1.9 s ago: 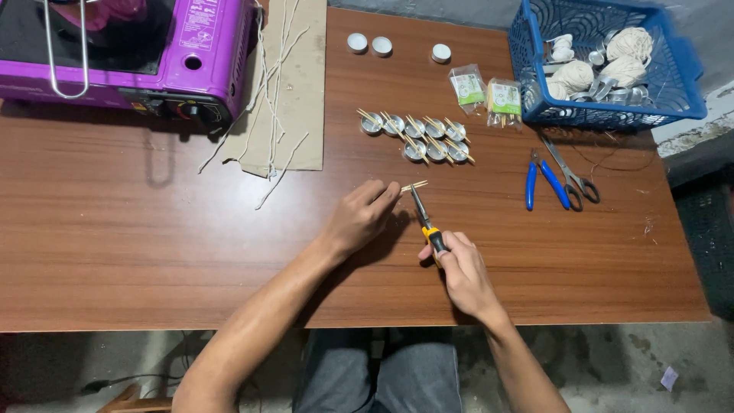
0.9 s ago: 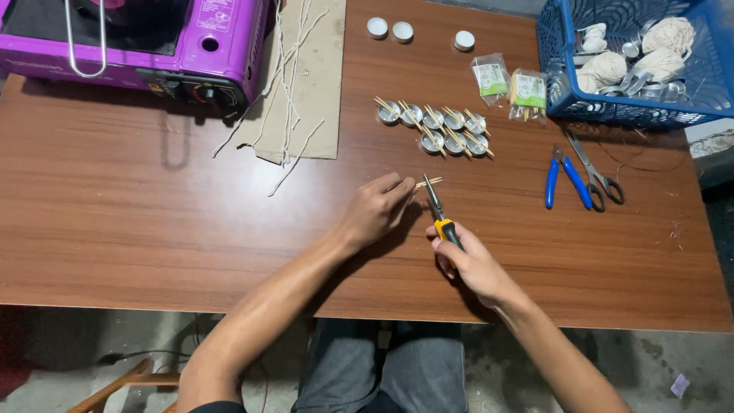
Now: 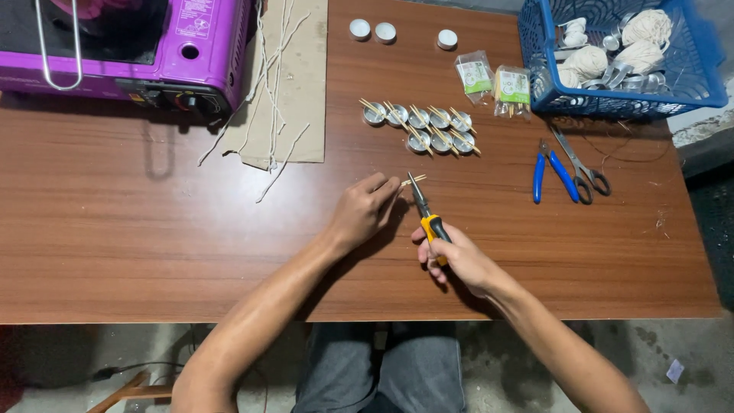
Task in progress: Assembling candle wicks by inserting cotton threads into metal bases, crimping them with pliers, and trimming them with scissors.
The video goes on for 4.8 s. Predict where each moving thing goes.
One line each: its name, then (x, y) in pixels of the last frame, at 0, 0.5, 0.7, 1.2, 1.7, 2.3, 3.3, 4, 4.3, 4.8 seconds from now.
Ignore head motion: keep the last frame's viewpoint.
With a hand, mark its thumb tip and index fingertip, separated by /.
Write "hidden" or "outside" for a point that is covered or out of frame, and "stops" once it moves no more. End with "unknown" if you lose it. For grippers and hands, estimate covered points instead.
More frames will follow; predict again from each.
yellow and black needle-nose pliers: (430, 220) (431, 220) (429, 219) (466, 210) (498, 182) (460, 202) (460, 206) (465, 209) stops
toothpick pair holding a wick with metal base: (407, 182) (412, 186) (410, 185) (398, 176) (402, 185) (408, 196) (411, 202) (415, 205) stops
left hand: (397, 194)/(398, 197) (399, 197)/(402, 198) (399, 197)/(400, 197) (387, 186)/(388, 187) (392, 192)/(392, 193) (393, 198)/(401, 198) (398, 206)/(405, 205) (403, 208)/(409, 209) stops
right hand: (429, 253)/(415, 237) (430, 255)/(421, 248) (427, 252)/(422, 247) (473, 251)/(448, 217) (488, 223)/(480, 175) (468, 210)/(457, 183) (472, 208)/(461, 188) (470, 208)/(474, 190) (467, 212)/(470, 192) (472, 211)/(469, 198)

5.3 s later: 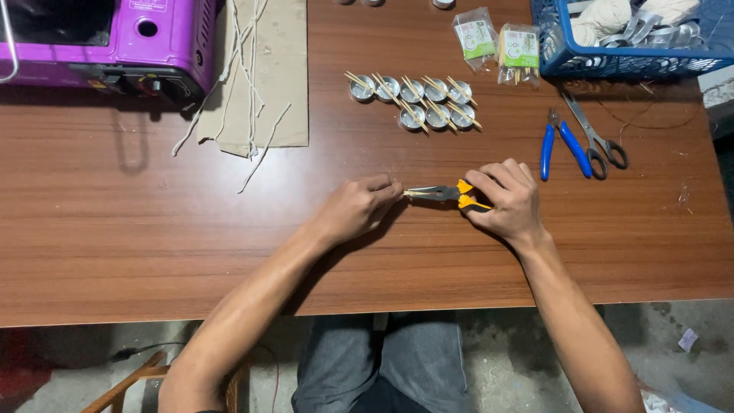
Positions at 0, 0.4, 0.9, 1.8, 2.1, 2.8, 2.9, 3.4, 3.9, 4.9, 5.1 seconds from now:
yellow and black needle-nose pliers: (464, 194) (462, 191) (497, 171) (429, 208) (428, 206) (427, 212) (425, 212) (425, 212) (429, 211) (466, 194) (489, 179)
toothpick pair holding a wick with metal base: (409, 194) (407, 190) (395, 165) (404, 174) (407, 174) (409, 180) (405, 182) (407, 181) (408, 182) (397, 167) (397, 171)
left hand: (396, 201)/(400, 199) (391, 198)/(400, 196) (382, 176)/(389, 174) (390, 182)/(393, 184) (391, 184)/(393, 185) (396, 190)/(400, 191) (394, 190)/(398, 191) (393, 190)/(404, 184) (393, 192)/(401, 188) (382, 178)/(389, 176) (386, 181)/(392, 178)
right hand: (472, 196)/(468, 182) (476, 193)/(475, 172) (487, 176)/(500, 196) (423, 224)/(410, 224) (422, 219)/(414, 229) (418, 242)/(416, 232) (420, 239)/(415, 228) (419, 244)/(418, 233) (433, 248)/(406, 221) (474, 228)/(442, 191) (492, 211)/(461, 176)

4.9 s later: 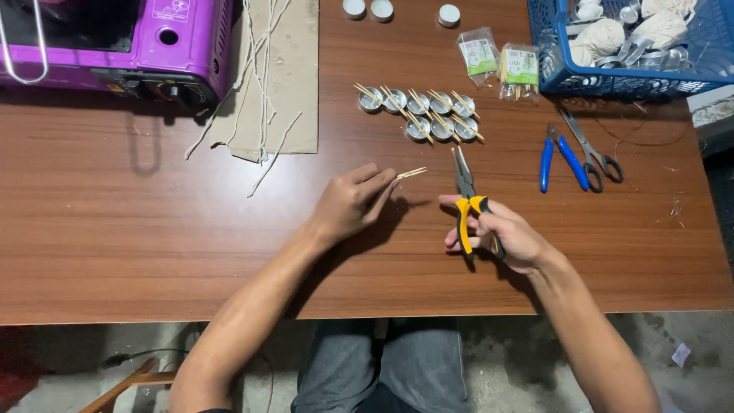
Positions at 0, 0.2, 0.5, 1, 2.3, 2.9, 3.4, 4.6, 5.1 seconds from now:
yellow and black needle-nose pliers: (470, 202) (492, 188) (506, 172) (474, 188) (469, 194) (469, 195) (469, 194) (517, 160) (510, 157)
toothpick pair holding a wick with metal base: (405, 174) (405, 178) (405, 180) (411, 192) (415, 195) (415, 196) (414, 196) (408, 187) (418, 194)
left hand: (391, 185)/(397, 182) (394, 187)/(399, 185) (392, 187)/(397, 185) (394, 193)/(401, 190) (401, 197)/(407, 194) (399, 200)/(408, 196) (398, 198)/(410, 197) (401, 192)/(409, 190) (400, 199)/(413, 194)
right hand: (478, 235)/(447, 199) (495, 219)/(464, 185) (493, 204)/(495, 148) (478, 187)/(467, 168) (468, 197)/(468, 177) (466, 194)/(470, 181) (472, 194)/(472, 177) (512, 177)/(529, 153) (442, 194)/(436, 184)

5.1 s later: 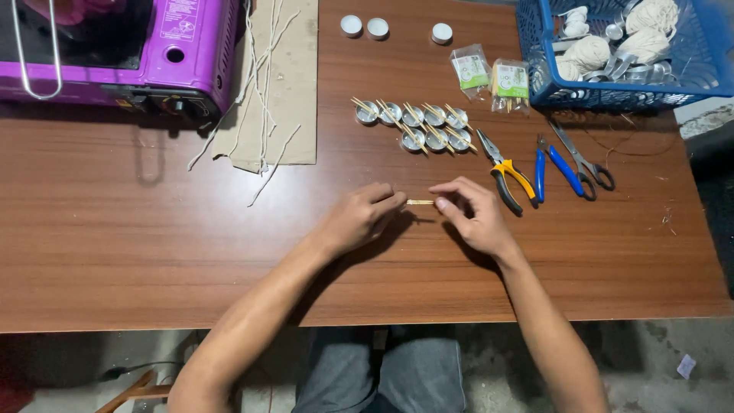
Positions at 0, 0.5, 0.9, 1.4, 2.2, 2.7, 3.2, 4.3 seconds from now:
right hand: (438, 202)/(431, 192) (419, 210)/(410, 199) (418, 213)/(412, 204) (416, 215)/(413, 210) (418, 210)/(414, 206) (418, 208)/(413, 205) (420, 206)/(414, 206) (447, 194)/(446, 180)

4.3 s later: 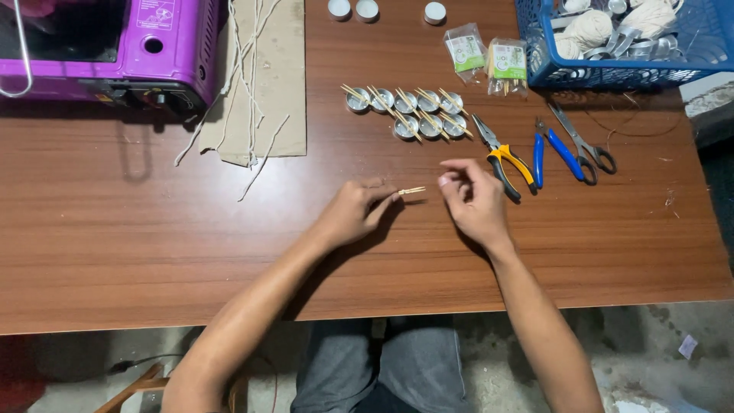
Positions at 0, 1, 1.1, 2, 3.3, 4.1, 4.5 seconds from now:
toothpick pair holding a wick with metal base: (404, 192) (407, 192) (407, 195) (410, 194) (382, 164) (335, 126) (337, 130)
empty aluminium tealight cup: hidden hidden hidden hidden hidden (380, 143) (380, 125)
left hand: (398, 196)/(406, 198) (397, 197)/(405, 198) (398, 200)/(404, 199) (397, 202)/(402, 197) (373, 175)/(369, 178) (327, 141)/(331, 139) (331, 143)/(333, 139)
right hand: (444, 183)/(442, 168) (421, 196)/(421, 183) (413, 200)/(414, 186) (416, 195)/(414, 191) (597, 54)/(599, 68) (381, 157)/(388, 156) (378, 136)/(384, 135)

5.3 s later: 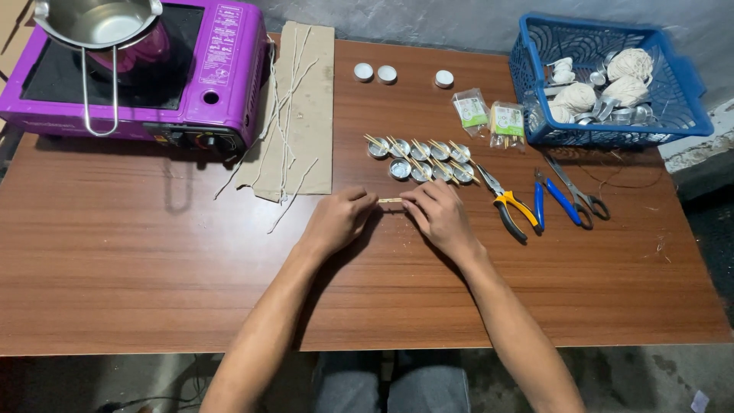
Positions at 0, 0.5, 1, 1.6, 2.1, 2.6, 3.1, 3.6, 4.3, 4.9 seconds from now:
toothpick pair holding a wick with metal base: (388, 201) (401, 178) (402, 166) stops
short white cotton wick thread: (295, 195) (295, 195) (295, 195) (295, 195) (295, 195) (295, 195) (295, 195) (298, 200) (321, 199) (346, 199)
left hand: (372, 205)/(374, 207) (371, 193)/(367, 174) (375, 200)/(373, 195) (373, 198)/(372, 195) (364, 194)/(370, 175) (344, 179)/(341, 173) (310, 177)/(297, 171) (302, 180)/(295, 175) (310, 174)/(308, 173) (345, 185)/(345, 184)
right hand: (404, 202)/(403, 198) (419, 187)/(419, 186) (414, 180)/(416, 180) (409, 179)/(415, 177) (396, 214)/(418, 227) (434, 227)/(452, 243) (463, 223)/(475, 240) (513, 218)/(524, 214) (589, 217)/(600, 211) (602, 215)/(611, 213)

